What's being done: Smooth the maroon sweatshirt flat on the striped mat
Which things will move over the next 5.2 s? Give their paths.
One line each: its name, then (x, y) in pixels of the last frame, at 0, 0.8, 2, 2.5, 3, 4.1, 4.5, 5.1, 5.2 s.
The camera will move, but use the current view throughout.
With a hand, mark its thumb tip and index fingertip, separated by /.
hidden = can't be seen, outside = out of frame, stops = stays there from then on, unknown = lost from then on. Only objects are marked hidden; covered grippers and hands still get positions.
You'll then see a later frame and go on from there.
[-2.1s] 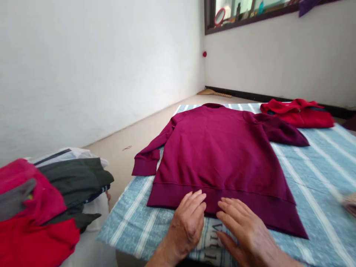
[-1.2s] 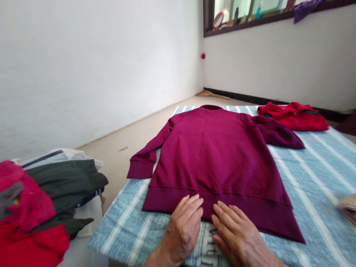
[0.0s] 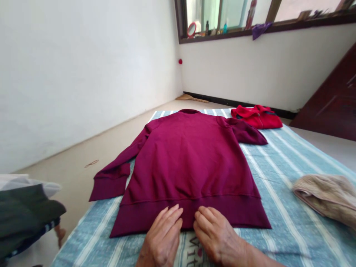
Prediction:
left hand: (173, 230)/(185, 223) (216, 201)/(223, 203) (220, 207)/(228, 208) (220, 209)/(227, 209) stops
right hand: (198, 236)/(193, 229) (199, 245)/(189, 235) (247, 203)/(244, 213) outside unknown

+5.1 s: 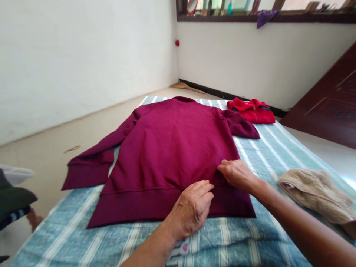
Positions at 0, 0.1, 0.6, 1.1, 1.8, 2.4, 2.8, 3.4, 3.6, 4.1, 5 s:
left hand: (209, 201)/(216, 199) (209, 201)/(216, 200) (209, 202)/(216, 200) (210, 203)/(216, 201) (210, 202)/(216, 200) (210, 203)/(215, 201) (210, 202)/(216, 200) (210, 202)/(215, 200) (210, 202)/(215, 201) (210, 203)/(216, 201) (207, 192)/(199, 171)
right hand: (225, 170)/(223, 174) (225, 171)/(222, 174) (236, 178)/(238, 186) (241, 231)/(247, 241) (223, 170)/(222, 173) (240, 235)/(248, 246) (241, 207)/(239, 214) (248, 212)/(238, 215) (246, 212)/(235, 209) (245, 209)/(235, 200) (258, 209)/(240, 194)

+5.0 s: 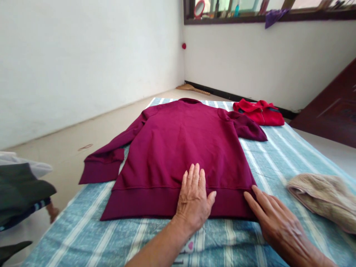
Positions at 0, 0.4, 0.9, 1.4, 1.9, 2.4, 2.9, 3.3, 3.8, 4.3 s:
maroon sweatshirt: (185, 148) (185, 148) (185, 148) (185, 148) (185, 146) (188, 141) (189, 135) (196, 125) (201, 119) (200, 116)
left hand: (212, 192)/(205, 171) (220, 196)/(209, 173) unknown
right hand: (265, 211)/(246, 196) (267, 215)/(244, 197) (244, 175)/(250, 167) (246, 177)/(245, 170) (239, 167)/(241, 164) (240, 165)/(237, 165) (231, 147)/(230, 151) (231, 143)/(229, 147) (229, 143)/(225, 145) (228, 148)/(225, 147)

